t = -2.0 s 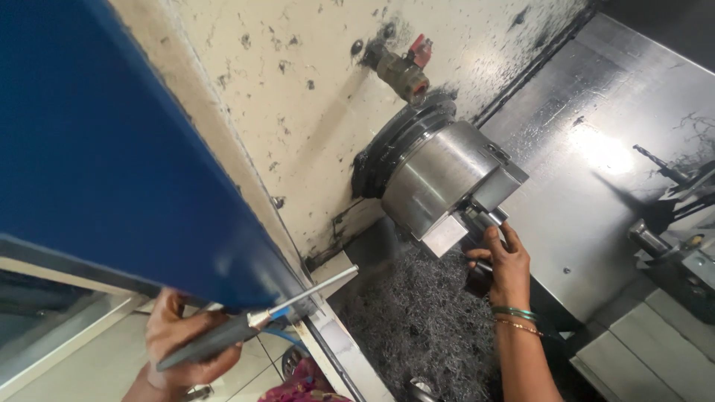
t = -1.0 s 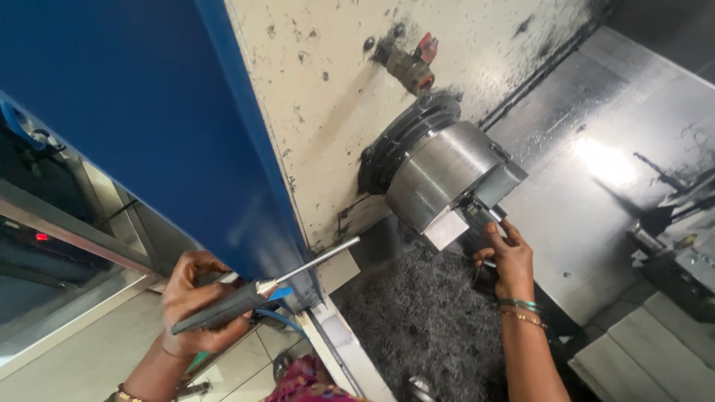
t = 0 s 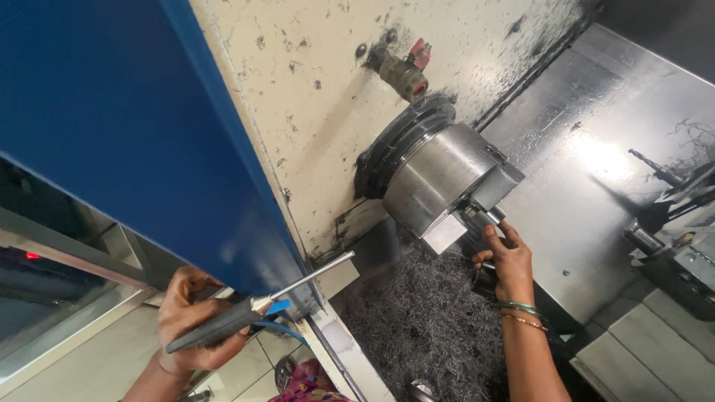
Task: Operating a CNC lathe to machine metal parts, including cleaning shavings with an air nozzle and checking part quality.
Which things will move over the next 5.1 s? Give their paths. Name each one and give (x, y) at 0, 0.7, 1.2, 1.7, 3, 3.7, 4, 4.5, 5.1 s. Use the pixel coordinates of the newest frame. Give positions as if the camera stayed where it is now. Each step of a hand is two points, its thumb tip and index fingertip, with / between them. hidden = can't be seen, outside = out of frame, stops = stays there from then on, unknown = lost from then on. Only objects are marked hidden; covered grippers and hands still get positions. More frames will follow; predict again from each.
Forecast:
black air blow gun: (232, 318) (233, 316) (232, 315) (228, 313) (271, 218) (293, 242) outside outside outside
blue sliding lathe door: (123, 140) (123, 140) (123, 140) (123, 140) (264, 239) (131, 132) (75, 287) outside outside
black metal ring: (485, 278) (484, 280) (483, 279) (481, 276) outside outside outside outside outside
black metal ring: (484, 218) (484, 220) (484, 219) (479, 220) (467, 226) (467, 226) hidden hidden hidden
left hand: (240, 325)/(237, 302) (240, 323)/(237, 300) (240, 322)/(237, 299) (236, 319)/(231, 301) (269, 253)/(264, 230) (292, 272)/(284, 242) outside outside outside
right hand: (487, 226)/(500, 223) (487, 226)/(500, 223) (486, 225)/(500, 224) (482, 230)/(492, 224) outside outside outside outside outside

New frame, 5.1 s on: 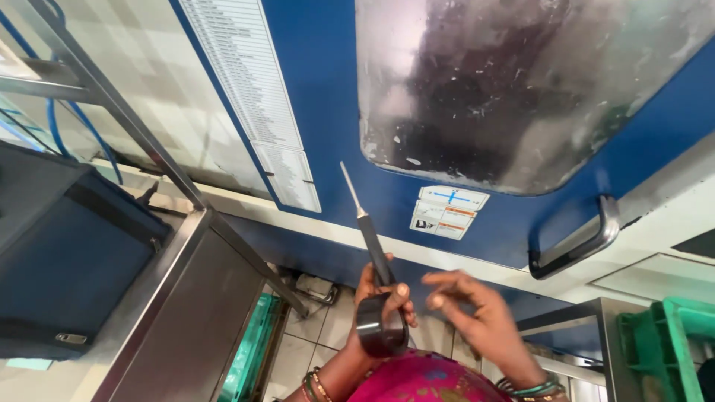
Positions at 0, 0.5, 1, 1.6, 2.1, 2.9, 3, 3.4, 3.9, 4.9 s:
black air blow gun: (378, 257) (483, 258) (513, 324) (498, 323) (493, 319) (485, 318) (491, 312) (495, 306) (475, 296) (537, 273)
black metal ring: (381, 326) (393, 281) (385, 251) (370, 263) (366, 259) (362, 259) (361, 260) (356, 265) (352, 247) (311, 275)
left hand: (413, 302)/(388, 255) (424, 246)/(438, 241) (395, 226)/(392, 225) (396, 240)/(408, 229) (389, 234)/(396, 227) (388, 235)/(392, 229) (386, 236)/(391, 229) (371, 242)/(379, 234) (357, 240)/(362, 230) (321, 268)/(320, 246)
right hand: (426, 309)/(419, 287) (485, 302)/(484, 284) (532, 364)/(535, 348) (525, 357)/(524, 347) (509, 355)/(509, 339) (511, 352)/(508, 336) (517, 348)/(512, 334) (524, 345)/(519, 340) (488, 334)/(493, 336) (504, 319)/(501, 311)

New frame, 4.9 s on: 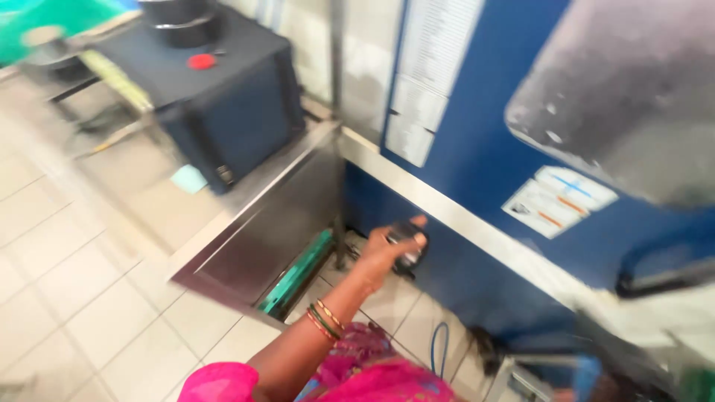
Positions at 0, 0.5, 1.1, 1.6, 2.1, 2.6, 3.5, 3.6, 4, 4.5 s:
black metal ring: (407, 245) (337, 324) (136, 319) (82, 230) (97, 138) (90, 29) (138, 45) (135, 43) (140, 51) (134, 47)
left hand: (423, 243)/(424, 224) (350, 346)/(342, 329) (138, 312)/(153, 318) (68, 203)/(98, 224) (92, 110)/(112, 143) (137, 57)/(150, 73) (137, 66)/(149, 87) (137, 66)/(147, 88) (138, 67)/(150, 88) (140, 66)/(155, 84)
right hand: (560, 383)/(555, 375) (524, 309)/(522, 294) (234, 325)/(257, 284) (45, 263)/(94, 190) (74, 148)/(128, 110) (75, 44)/(104, 0) (122, 48)/(155, 25) (120, 45)/(152, 25) (122, 50)/(159, 38) (110, 50)/(150, 30)

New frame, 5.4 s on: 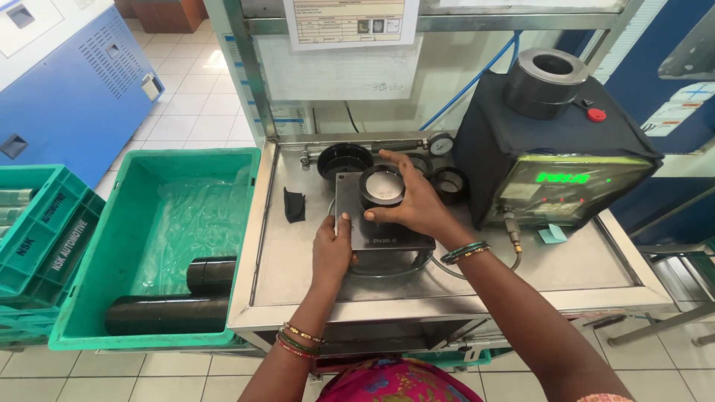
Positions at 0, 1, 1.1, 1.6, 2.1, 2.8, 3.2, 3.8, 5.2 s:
black metal ring: (383, 188) (356, 188) (355, 188) (355, 188) (354, 187) (351, 191) (348, 189) (347, 190) (358, 184)
left hand: (345, 212)/(350, 228) (335, 157)/(343, 165) (329, 161)/(342, 172) (328, 213)/(323, 213) (324, 211)/(329, 217) (321, 210)/(325, 214) (322, 207)/(327, 213) (318, 207)/(325, 214) (333, 229)/(293, 167)
right hand: (368, 218)/(383, 152) (335, 230)/(346, 147) (332, 220)/(345, 147) (334, 208)/(355, 157) (332, 205)/(356, 160) (327, 206)/(362, 167) (317, 203)/(359, 141) (333, 212)/(341, 155) (336, 205)/(350, 150)

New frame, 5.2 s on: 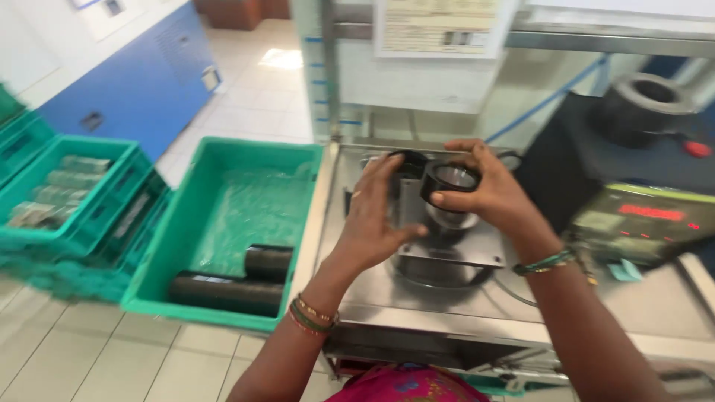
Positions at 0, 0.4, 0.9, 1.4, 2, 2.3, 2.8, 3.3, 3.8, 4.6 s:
black metal ring: (451, 184) (330, 230) (356, 236) (387, 235) (362, 234) (325, 238) (299, 263) (273, 261) hidden hidden
small black abrasive sheet: (349, 202) (349, 202) (389, 217) (397, 224) (372, 219) (352, 225) (390, 206) (390, 206) (390, 206) hidden
left hand: (424, 226)/(391, 160) (346, 231)/(346, 205) (341, 218)/(354, 218) (395, 224)/(367, 206) (363, 226)/(361, 216) (308, 213)/(331, 226) (306, 264)/(300, 244) (263, 241)/(253, 232) outside outside
right hand: (433, 203)/(444, 149) (368, 192)/(366, 194) (397, 223)/(400, 221) (404, 212)/(395, 212) (378, 214)/(370, 213) (372, 215)/(369, 205) (401, 246)/(400, 232) (456, 336)/(450, 320) outside outside

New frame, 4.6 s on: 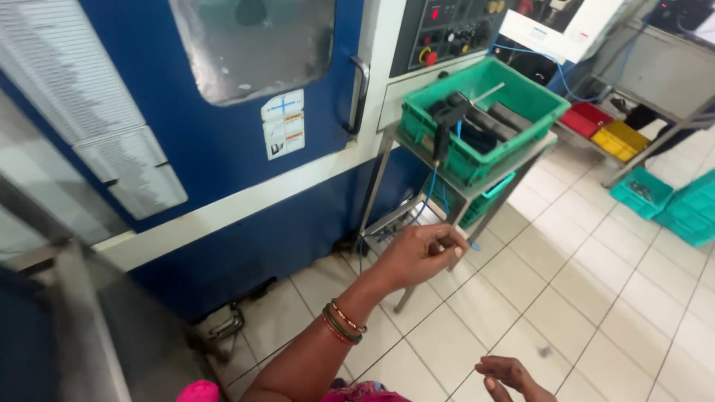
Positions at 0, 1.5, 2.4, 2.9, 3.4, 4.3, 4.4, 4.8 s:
black air blow gun: (451, 116) (380, 101) (252, 114) (105, 117) (72, 117) (185, 79) (179, 77) (141, 56)
blue sliding lathe door: (229, 84) (228, 62) (96, 53) outside outside outside stops
black metal ring: hidden (520, 116) (453, 161) (419, 141) (386, 121) (197, 69) (191, 65) (138, 21)
left hand: (459, 249)/(461, 245) (387, 113)/(378, 106) (267, 122)/(255, 124) (129, 125)/(104, 126) (99, 126)/(71, 127) (209, 111)/(200, 128) (204, 107)/(199, 128) (166, 69)/(136, 90)
right hand: (486, 369)/(487, 361) (537, 111)/(527, 116) (450, 173)/(453, 143) unknown

